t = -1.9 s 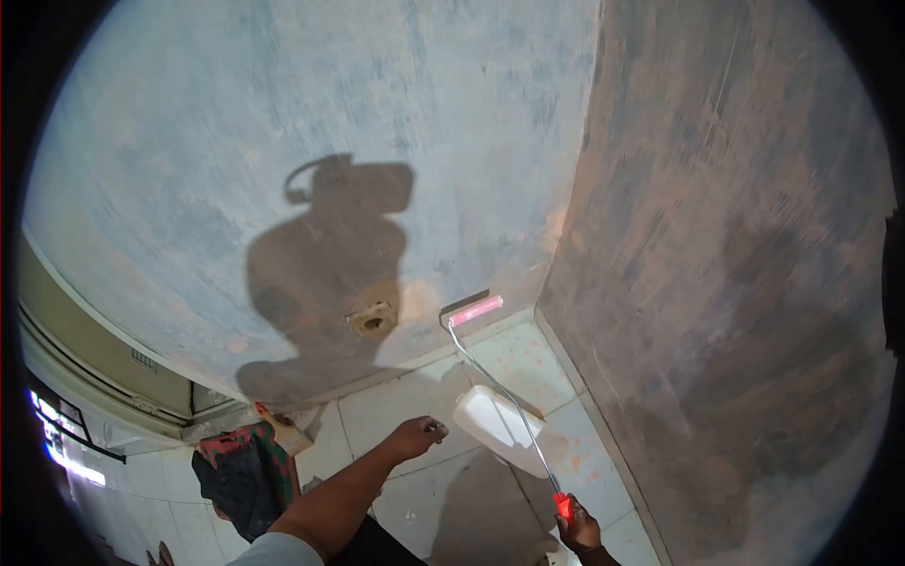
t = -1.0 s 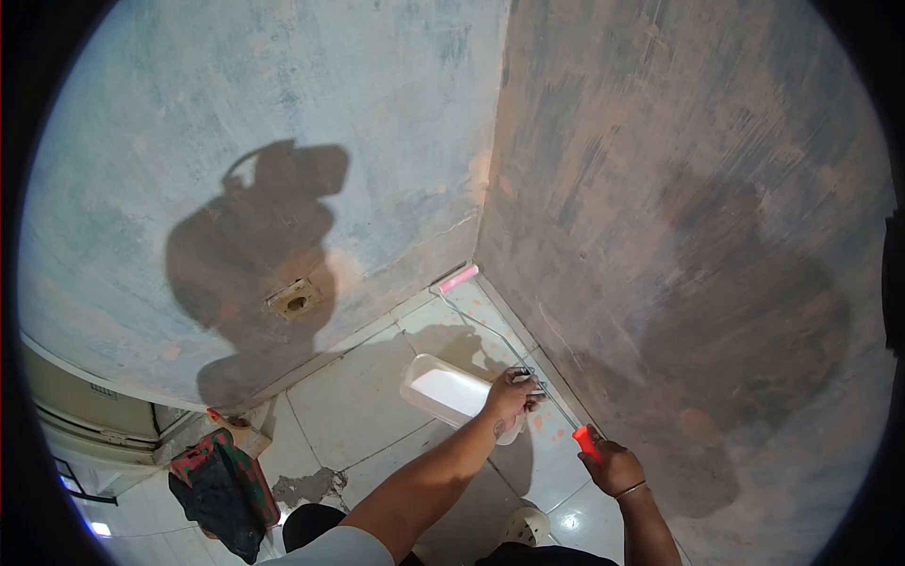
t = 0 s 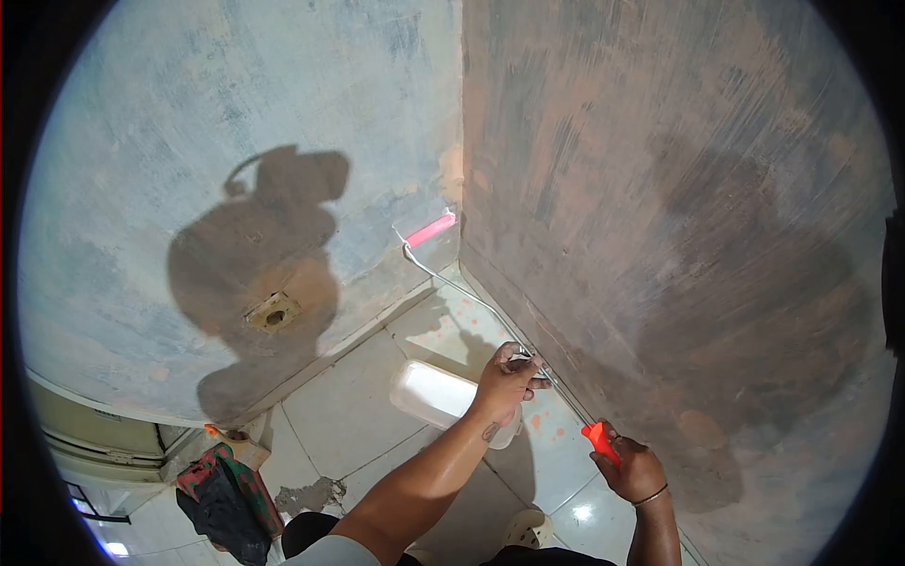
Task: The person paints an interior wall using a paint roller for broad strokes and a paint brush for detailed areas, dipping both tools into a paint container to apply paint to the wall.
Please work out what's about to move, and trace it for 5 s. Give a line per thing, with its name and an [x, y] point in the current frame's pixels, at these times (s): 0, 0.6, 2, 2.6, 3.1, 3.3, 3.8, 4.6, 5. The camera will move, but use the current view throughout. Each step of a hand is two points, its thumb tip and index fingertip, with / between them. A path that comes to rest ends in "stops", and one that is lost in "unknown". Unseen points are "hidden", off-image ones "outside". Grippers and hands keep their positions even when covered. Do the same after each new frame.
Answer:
paint roller with pink sleeve and orange handle: [512, 331] [515, 331] [526, 296] [547, 286] [580, 215] [558, 290] [523, 298] [475, 335] [461, 341]
left hand: [540, 360]/[532, 355] [527, 339]/[520, 337] [513, 286]/[512, 287] [531, 268]/[529, 272] [581, 209]/[569, 217] [546, 271]/[538, 270] [528, 294]/[514, 285] [480, 323]/[474, 313] [472, 331]/[465, 325]
right hand: [595, 458]/[606, 423] [593, 425]/[599, 389] [615, 351]/[610, 323] [675, 368]/[671, 320] unknown

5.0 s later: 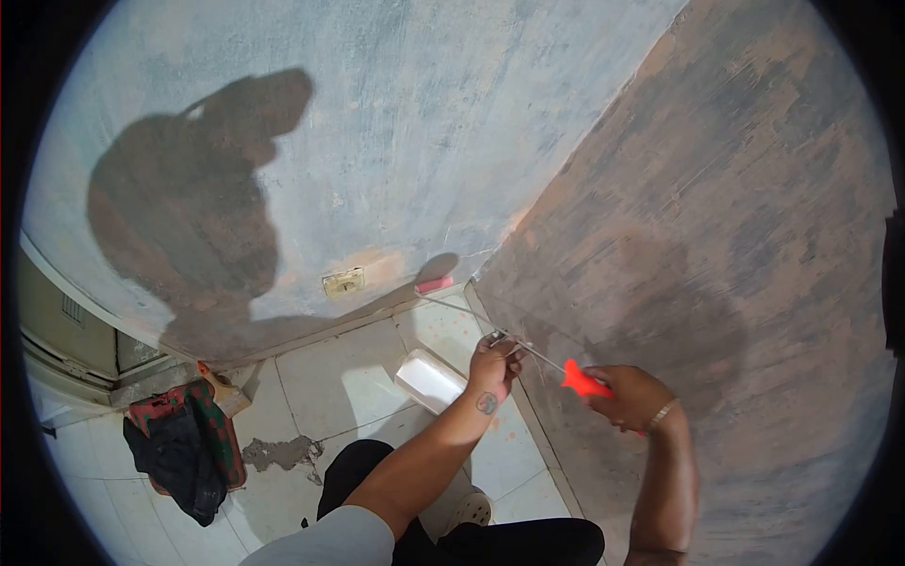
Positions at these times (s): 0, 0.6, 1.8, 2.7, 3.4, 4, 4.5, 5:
paint roller with pink sleeve and orange handle: [520, 342] [532, 333] [480, 344] [509, 351] [491, 363] [458, 370] [517, 403] [454, 383]
left hand: [513, 339]/[506, 334] [532, 339]/[524, 332] [473, 336]/[471, 334] [498, 347]/[491, 339] [480, 354]/[477, 349] [449, 357]/[445, 356] [528, 398]/[514, 400] [467, 384]/[459, 387]
right hand: [588, 401]/[592, 379] [641, 425]/[641, 389] [535, 387]/[537, 365] [639, 454]/[638, 410] [595, 480]/[603, 438] [521, 430]/[531, 413] [601, 503]/[586, 502] [515, 470]/[520, 470]

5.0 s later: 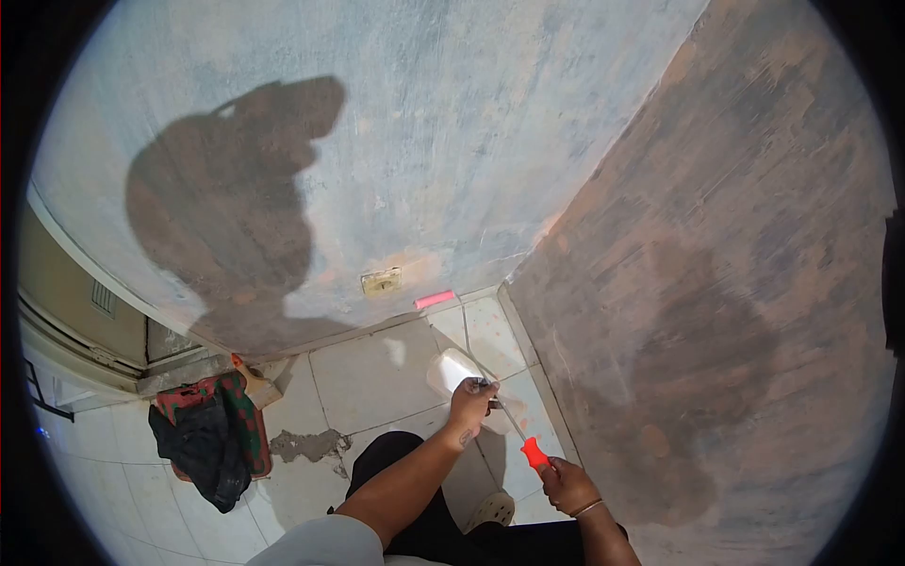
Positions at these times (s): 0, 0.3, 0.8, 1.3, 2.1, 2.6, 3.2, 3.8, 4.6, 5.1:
paint roller with pink sleeve and orange handle: [485, 381] [500, 380] [526, 382] [495, 379] [519, 375] [578, 366] [525, 364] [621, 352] [694, 330] [575, 342]
left hand: [497, 383]/[490, 385] [510, 381]/[501, 382] [540, 392]/[526, 387] [492, 372]/[488, 374] [519, 360]/[511, 364] [580, 358]/[568, 361] [518, 348]/[515, 350] [607, 339]/[594, 340] [395, 404]/[389, 393] [366, 406]/[362, 395]
right hand: [540, 467]/[544, 468] [571, 493]/[571, 489] [618, 531]/[613, 509] [548, 468]/[554, 468] [563, 471]/[569, 465] [668, 514]/[655, 507] [574, 428]/[574, 430] [705, 467]/[700, 451] [768, 458]/[761, 440] [604, 388]/[603, 397]

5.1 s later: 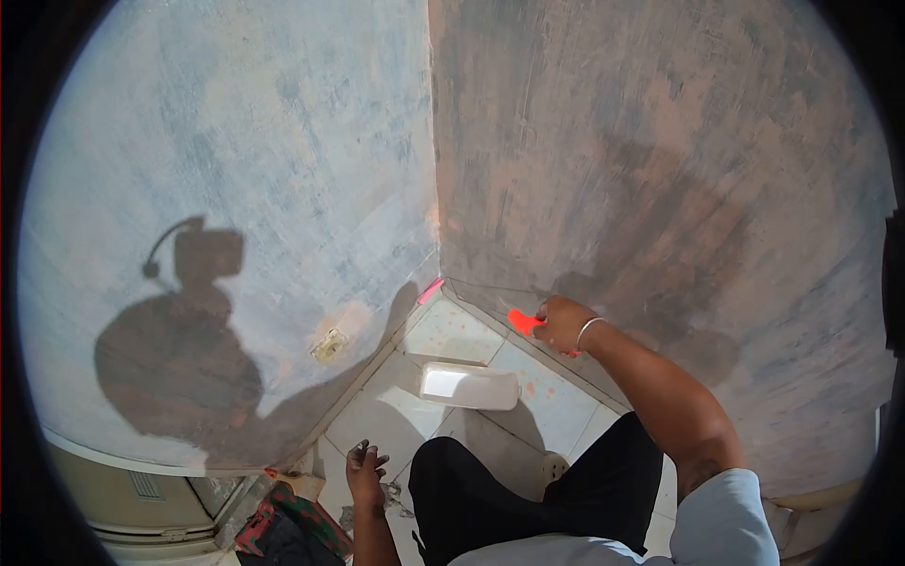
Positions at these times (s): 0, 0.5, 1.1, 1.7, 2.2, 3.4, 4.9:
paint roller with pink sleeve and orange handle: [492, 307] [558, 301] [509, 378] [508, 296] [535, 150] outside [446, 46]
left hand: [372, 450]/[367, 442] [386, 446]/[379, 439] [514, 378]/[515, 370] [495, 332]/[497, 330] [446, 451]/[441, 455] [177, 510]/[189, 506] outside
right hand: [541, 330]/[549, 338] [685, 408]/[685, 382] [587, 438]/[562, 443] [540, 315]/[537, 324] [657, 191]/[628, 214] outside [574, 33]/[572, 58]

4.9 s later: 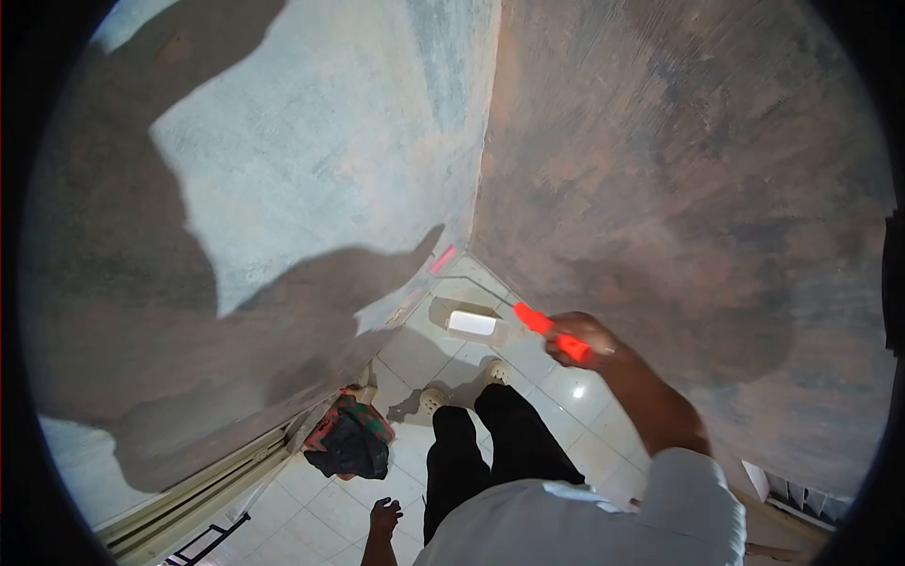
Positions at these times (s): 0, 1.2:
paint roller with pink sleeve and orange handle: [501, 299] [492, 348]
left hand: [396, 502]/[390, 499] [382, 485]/[377, 483]
right hand: [554, 331]/[549, 335] [568, 419]/[547, 404]

